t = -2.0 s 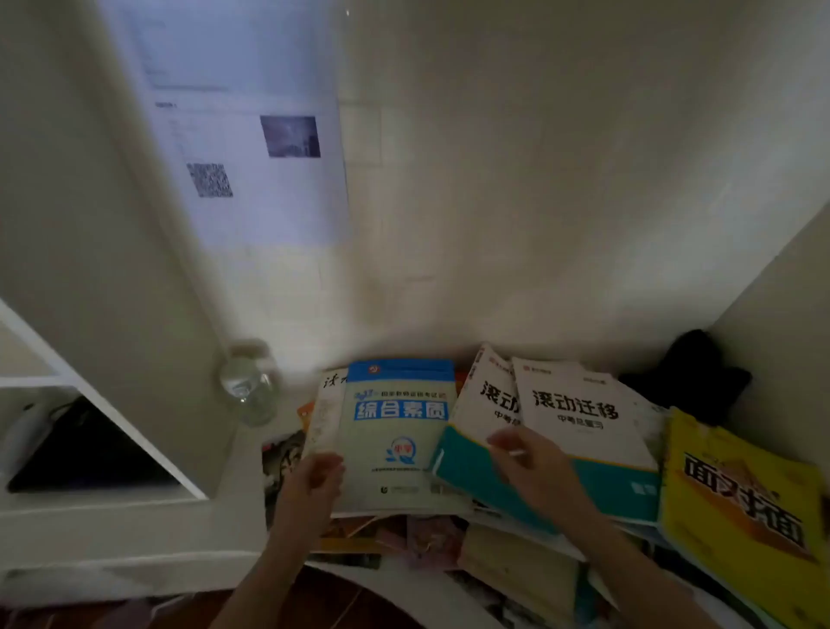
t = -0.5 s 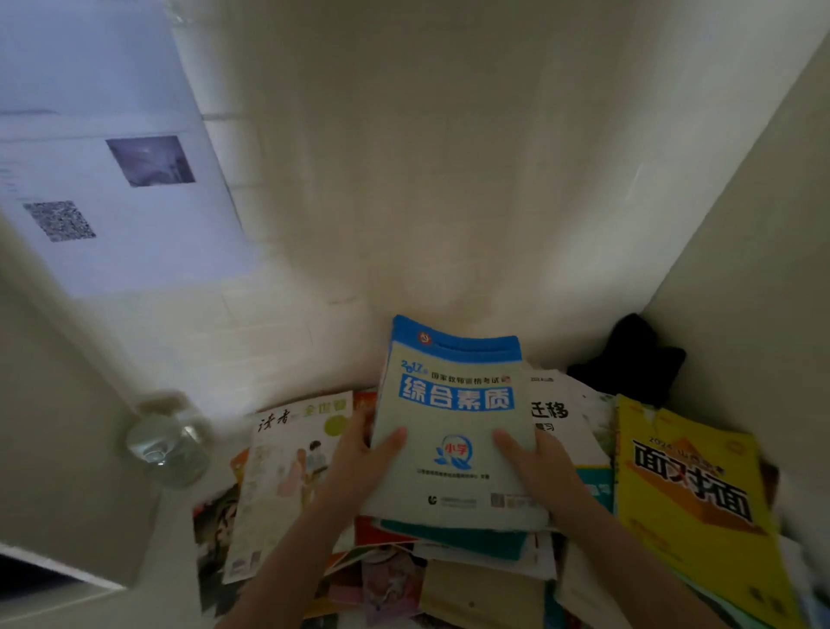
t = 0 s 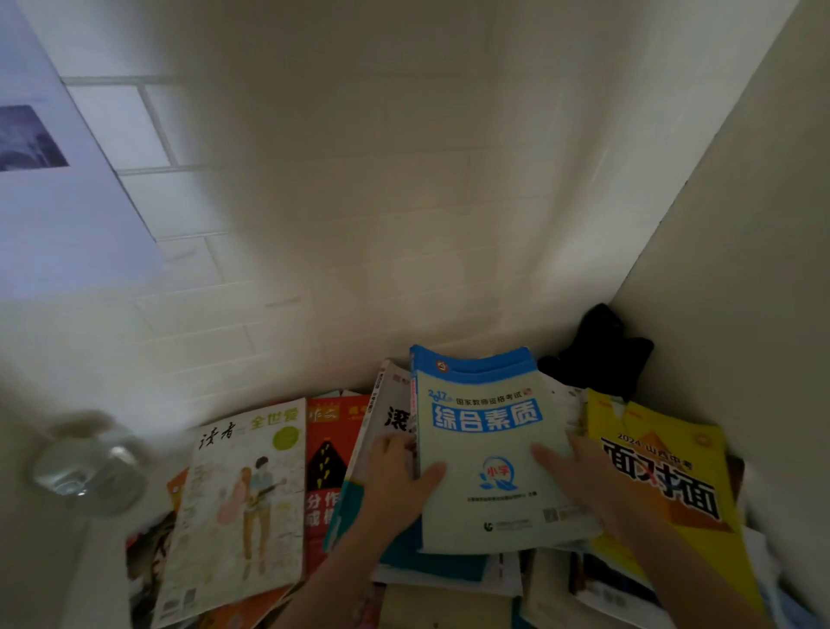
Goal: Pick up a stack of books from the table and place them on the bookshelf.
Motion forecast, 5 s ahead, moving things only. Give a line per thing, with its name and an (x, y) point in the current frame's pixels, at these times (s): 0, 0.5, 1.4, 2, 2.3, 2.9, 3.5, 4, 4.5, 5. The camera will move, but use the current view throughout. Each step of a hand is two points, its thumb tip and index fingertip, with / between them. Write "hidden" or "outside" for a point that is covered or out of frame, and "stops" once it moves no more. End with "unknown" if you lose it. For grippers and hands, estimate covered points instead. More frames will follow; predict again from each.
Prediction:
stack of textbooks with blue and pale green cover: (495, 454) (495, 456) (427, 473) (512, 448) (689, 475) (703, 519) (508, 421) (416, 447) (394, 431) (377, 438)
left hand: (441, 463)/(416, 445) (453, 466)/(425, 445) (390, 457)/(355, 444) (472, 456)/(455, 405) (641, 467)/(612, 434) (662, 501)/(648, 478) (448, 435)/(385, 345) (364, 461)/(330, 399) (353, 463)/(329, 417) (347, 453)/(310, 419)
right hand: (534, 446)/(534, 443) (523, 460)/(537, 444) (469, 489)/(475, 472) (537, 472)/(531, 455) (741, 477)/(731, 474) (739, 521)/(726, 526) (533, 443)/(562, 403) (436, 467)/(454, 422) (432, 471)/(454, 425) (420, 468)/(438, 420)

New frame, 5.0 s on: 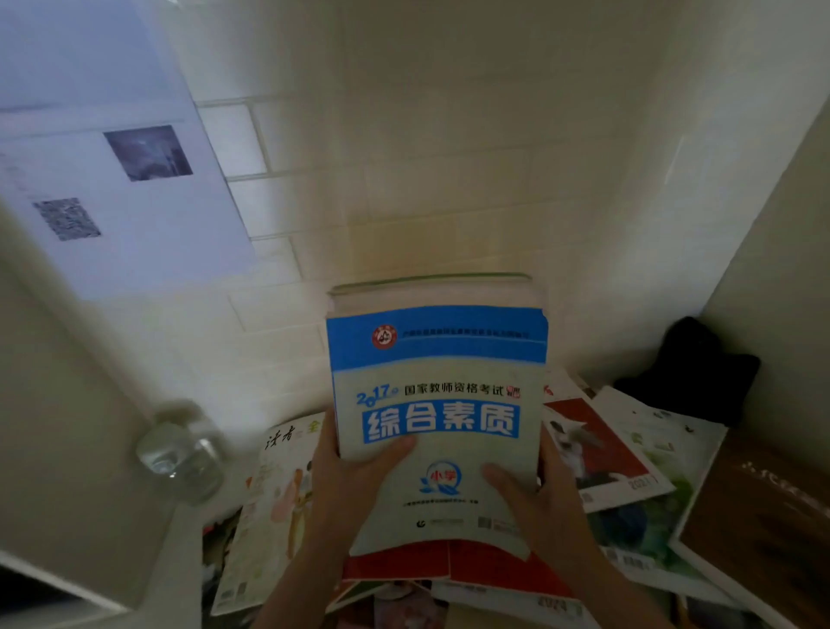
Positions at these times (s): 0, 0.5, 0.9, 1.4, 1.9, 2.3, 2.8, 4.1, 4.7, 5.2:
left hand: (411, 441)/(375, 406) outside unknown
right hand: (485, 467)/(504, 418) (251, 383)/(256, 287) unknown

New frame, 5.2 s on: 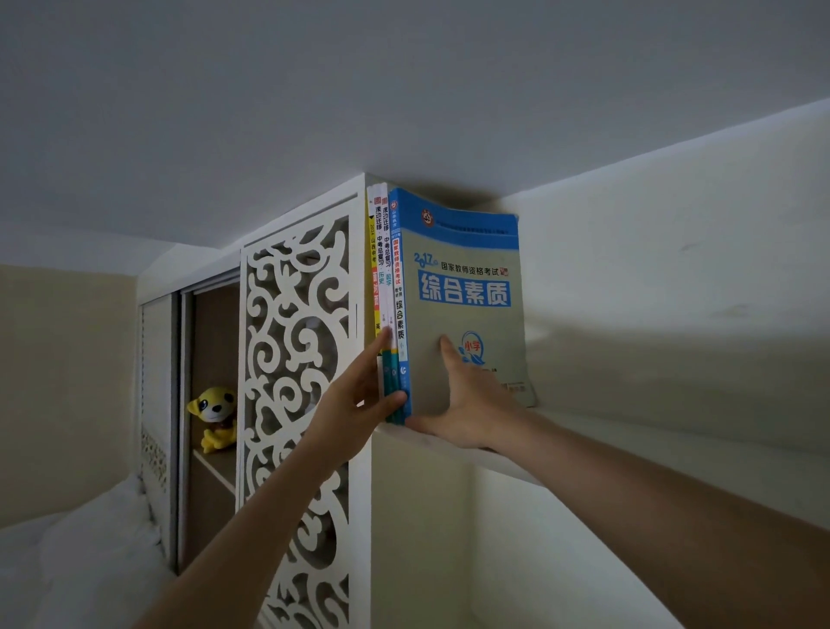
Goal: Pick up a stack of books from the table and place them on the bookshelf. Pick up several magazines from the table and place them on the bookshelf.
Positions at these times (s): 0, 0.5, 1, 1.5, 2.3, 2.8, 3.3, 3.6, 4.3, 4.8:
stack of textbooks with blue and pale green cover: (451, 309) (519, 514) stops
left hand: (399, 398)/(389, 330) outside unknown
right hand: (398, 417)/(442, 333) outside unknown

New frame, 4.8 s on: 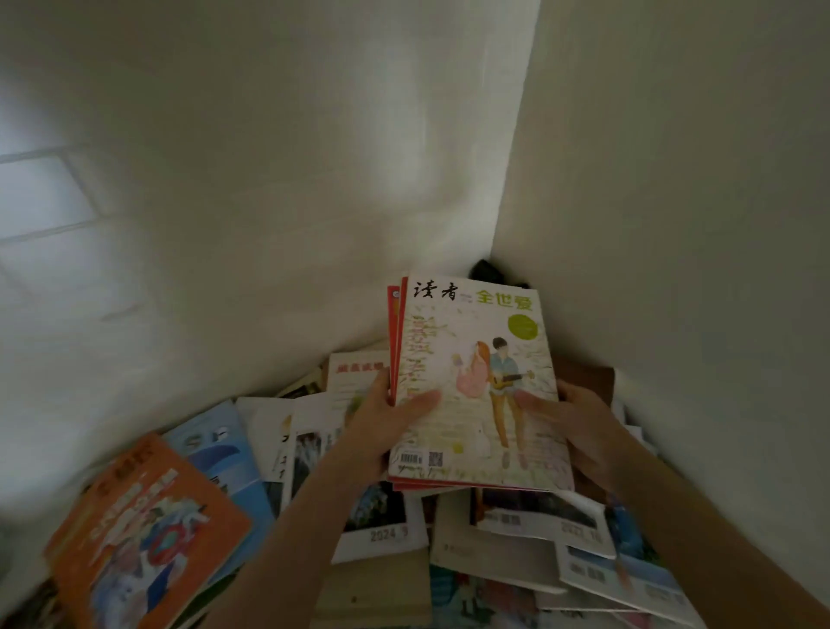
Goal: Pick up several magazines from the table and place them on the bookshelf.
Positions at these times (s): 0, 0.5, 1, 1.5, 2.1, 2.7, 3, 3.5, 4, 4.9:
stack of magazines with illustrated couple cover: (476, 384) (572, 434) (501, 402) (316, 398) (265, 394) hidden hidden hidden hidden hidden
left hand: (440, 397)/(425, 369) (547, 417)/(521, 398) (469, 415)/(439, 388) (292, 446)/(251, 391) (233, 442)/(177, 403) unknown
right hand: (511, 400)/(508, 390) (587, 446)/(595, 444) (529, 418)/(551, 390) (358, 428)/(357, 381) (313, 429)/(329, 366) unknown

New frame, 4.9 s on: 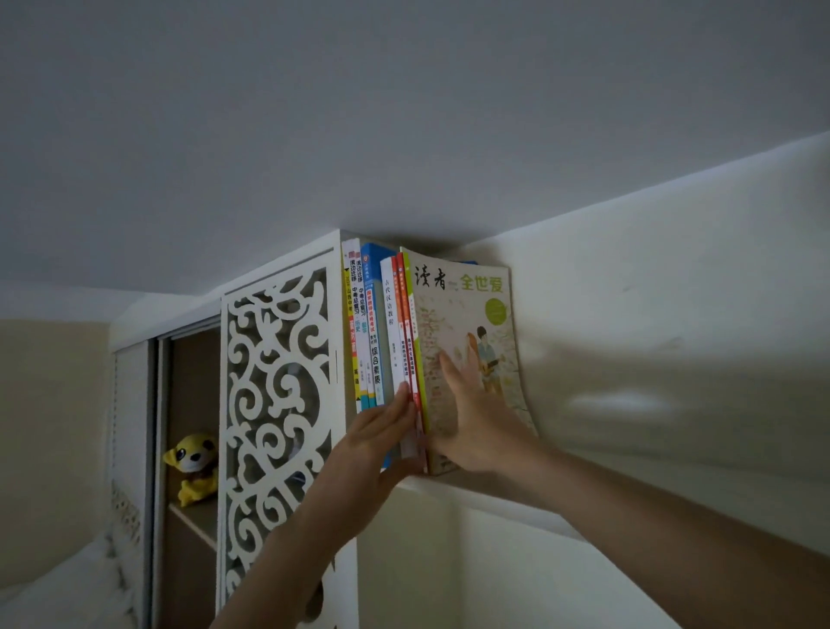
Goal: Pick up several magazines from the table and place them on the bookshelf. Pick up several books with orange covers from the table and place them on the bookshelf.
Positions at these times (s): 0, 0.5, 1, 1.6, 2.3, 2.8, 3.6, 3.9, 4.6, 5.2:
right hand: (413, 434)/(438, 341) (396, 451)/(437, 343) (414, 463)/(468, 352) unknown

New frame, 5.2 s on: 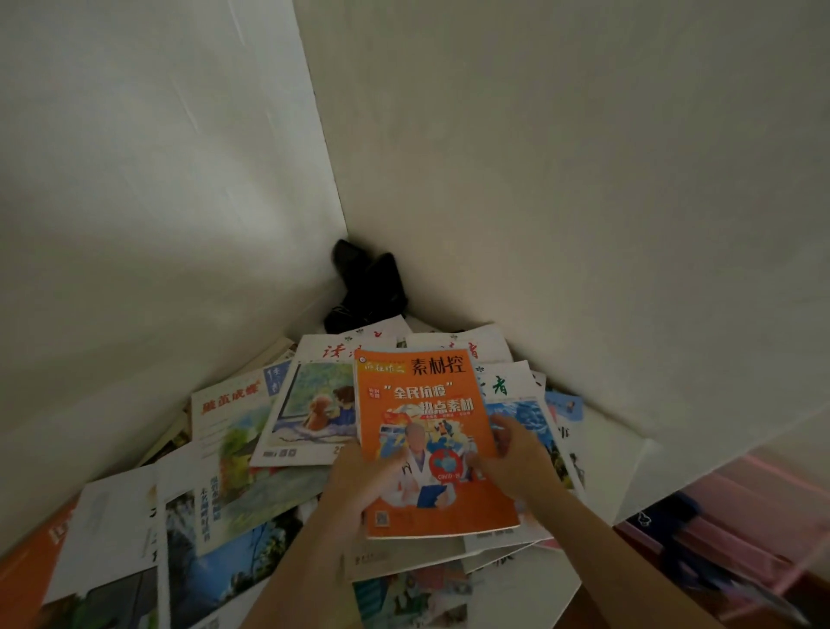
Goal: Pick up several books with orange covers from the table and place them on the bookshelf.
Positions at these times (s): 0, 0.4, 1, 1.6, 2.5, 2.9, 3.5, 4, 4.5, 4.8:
stack of books with orange cover: (431, 441) (521, 460) (497, 418) (520, 447) (204, 483) (211, 470) (223, 451) hidden hidden hidden
left hand: (407, 449)/(402, 437) (487, 467)/(475, 447) (463, 440)/(416, 406) (477, 462)/(462, 440) (154, 537)/(115, 495) (159, 514)/(128, 475) (188, 538)/(141, 503) unknown
right hand: (465, 455)/(486, 420) (537, 458)/(544, 442) (516, 426)/(534, 407) (527, 451)/(544, 432) (236, 486)/(228, 447) (242, 481)/(244, 433) (275, 477)/(274, 428) outside unknown

